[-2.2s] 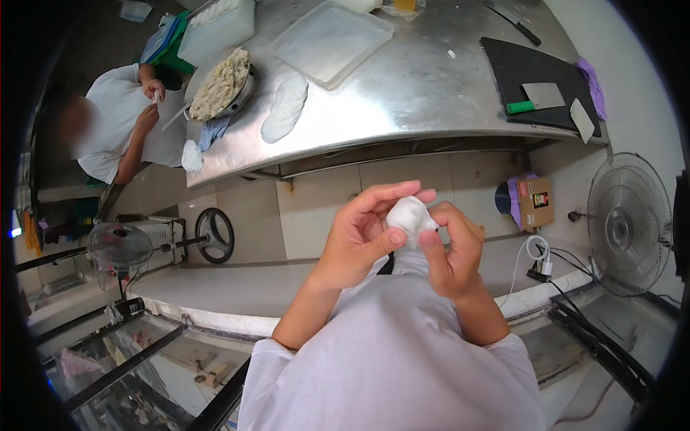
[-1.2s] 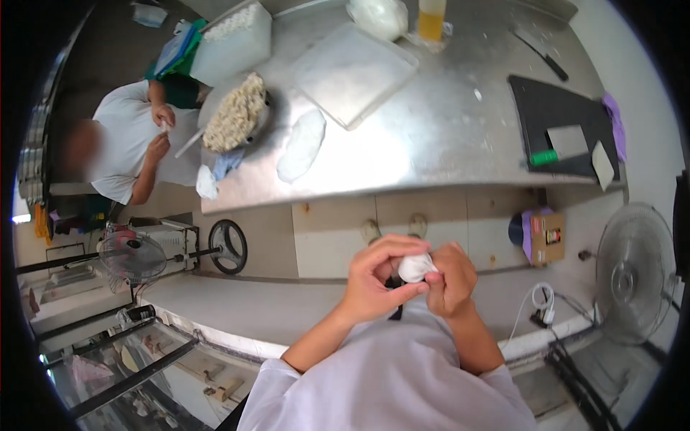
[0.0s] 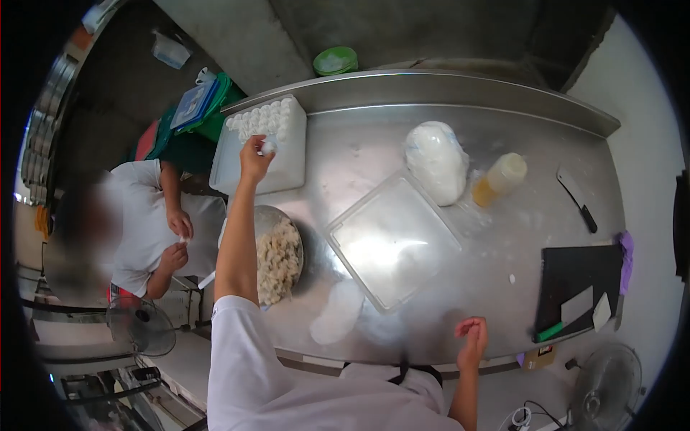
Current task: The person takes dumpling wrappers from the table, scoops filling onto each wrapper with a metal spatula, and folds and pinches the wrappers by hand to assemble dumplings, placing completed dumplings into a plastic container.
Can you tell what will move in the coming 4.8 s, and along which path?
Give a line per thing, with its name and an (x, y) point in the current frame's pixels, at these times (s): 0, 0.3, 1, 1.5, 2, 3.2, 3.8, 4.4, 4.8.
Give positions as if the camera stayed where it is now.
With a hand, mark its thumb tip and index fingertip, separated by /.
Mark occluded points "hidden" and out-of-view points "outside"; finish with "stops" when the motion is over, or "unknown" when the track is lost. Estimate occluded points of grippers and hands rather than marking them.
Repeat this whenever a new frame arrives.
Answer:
white pleated dumpling: (267, 145) (279, 144) stops
stack of white dumpling wrappers: (337, 312) (337, 312) (337, 312) (337, 312) (338, 307) (358, 357) (365, 364) stops
left hand: (273, 150)/(266, 134) (282, 148)/(275, 135) (282, 148)/(279, 135) (327, 288)/(325, 287) (332, 323)/(303, 317) (357, 366)/(357, 365) (367, 369)/(368, 370) stops
right hand: (478, 321)/(466, 323) (468, 303)/(454, 306) (452, 301)/(441, 306) (436, 325)/(439, 325) (445, 372)/(448, 370) (364, 365)/(362, 354) (375, 368)/(375, 362) (379, 369)/(375, 360) (380, 368)/(378, 353)

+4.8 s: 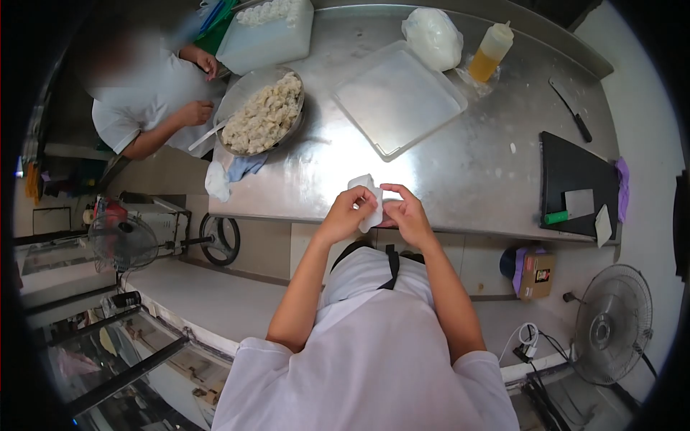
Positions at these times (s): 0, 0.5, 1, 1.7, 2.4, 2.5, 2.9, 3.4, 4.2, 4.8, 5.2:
stack of white dumpling wrappers: (368, 201) (369, 200) (368, 201) (335, 201) (408, 195) (412, 192) (427, 193) (443, 187) (543, 238) (550, 250) (528, 237)
left hand: (375, 203)/(374, 204) (374, 202)/(373, 203) (369, 196)/(366, 199) (327, 199)/(324, 188) (389, 224)/(389, 210) (403, 227)/(406, 205) (411, 229)/(417, 214) (391, 221)/(362, 197) (516, 211)/(515, 196) (511, 218)/(518, 196) (485, 212)/(482, 202)
right hand: (384, 202)/(381, 186) (384, 201)/(380, 184) (385, 194)/(383, 180) (376, 196)/(385, 193) (437, 159)/(382, 137) (441, 159)/(386, 131) (451, 161)/(407, 126) (478, 168)/(437, 114) (573, 251)/(527, 201) (510, 241)/(495, 221) (488, 224)/(480, 217)

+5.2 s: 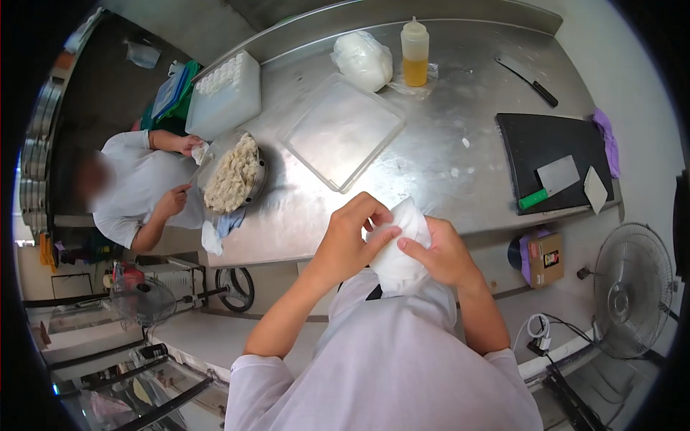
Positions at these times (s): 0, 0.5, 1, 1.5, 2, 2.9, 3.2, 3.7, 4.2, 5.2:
stack of white dumpling wrappers: (401, 249) (394, 244) (399, 256) (378, 240) (317, 246) (255, 209) (265, 203) (289, 145) (333, 109) (369, 114)
single round dumpling wrapper: hidden hidden hidden (346, 213) (233, 263) (274, 255) (261, 274) (252, 265) (269, 266) (327, 223)
left hand: (395, 227)/(387, 219) (380, 217)/(376, 207) (384, 221)/(378, 207) (325, 197)/(318, 187) (222, 258)/(218, 256) (258, 250)/(256, 242) (249, 270)/(247, 265) (241, 261)/(238, 256) (261, 258)/(257, 253) (306, 223)/(301, 213)
right hand: (402, 238)/(398, 232) (393, 234)/(393, 230) (396, 244)/(398, 239) (398, 237)/(395, 232) (339, 236)/(335, 226) (298, 216)/(321, 194) (276, 210)/(297, 205) (307, 130)/(309, 121) (347, 101)/(348, 87) (337, 213)/(336, 192)

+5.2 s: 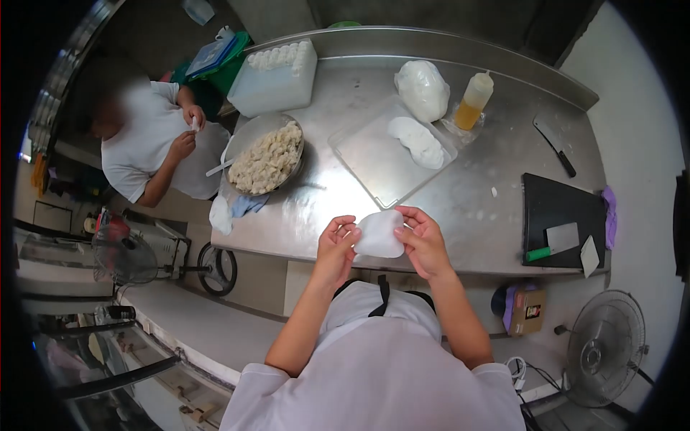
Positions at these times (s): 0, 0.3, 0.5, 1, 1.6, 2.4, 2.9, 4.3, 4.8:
single round dumpling wrapper: (379, 234) (379, 249) (385, 244) (389, 246) (281, 287) (263, 257) (268, 252) (278, 225) (275, 244)
flat metal filling spatula: hidden hidden hidden hidden (275, 150) (289, 135) (301, 144) (303, 139) (298, 145)
left hand: (357, 229)/(353, 217) (349, 222)/(382, 212) (350, 222)/(404, 210) (357, 233)/(392, 221) (247, 293)/(267, 264) (238, 257)/(259, 238) (244, 251)/(264, 233) (260, 219)/(276, 207) (258, 239)/(272, 228)
right hand: (396, 227)/(396, 208) (381, 243)/(374, 218) (396, 243)/(387, 219) (409, 233)/(410, 203) (279, 174)/(284, 168) (302, 134)/(305, 138) (318, 138)/(318, 138) (318, 132)/(319, 134) (315, 138)/(316, 139)

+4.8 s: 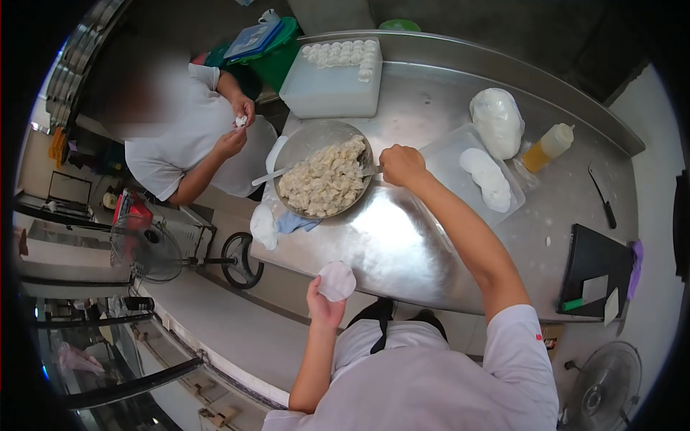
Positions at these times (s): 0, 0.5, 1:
single round dumpling wrapper: (336, 280) (343, 263) (349, 220)
flat metal filling spatula: (371, 170) (380, 165) (382, 161)
left hand: (318, 274)/(333, 261) (324, 256)/(339, 242) (328, 212)/(344, 199)

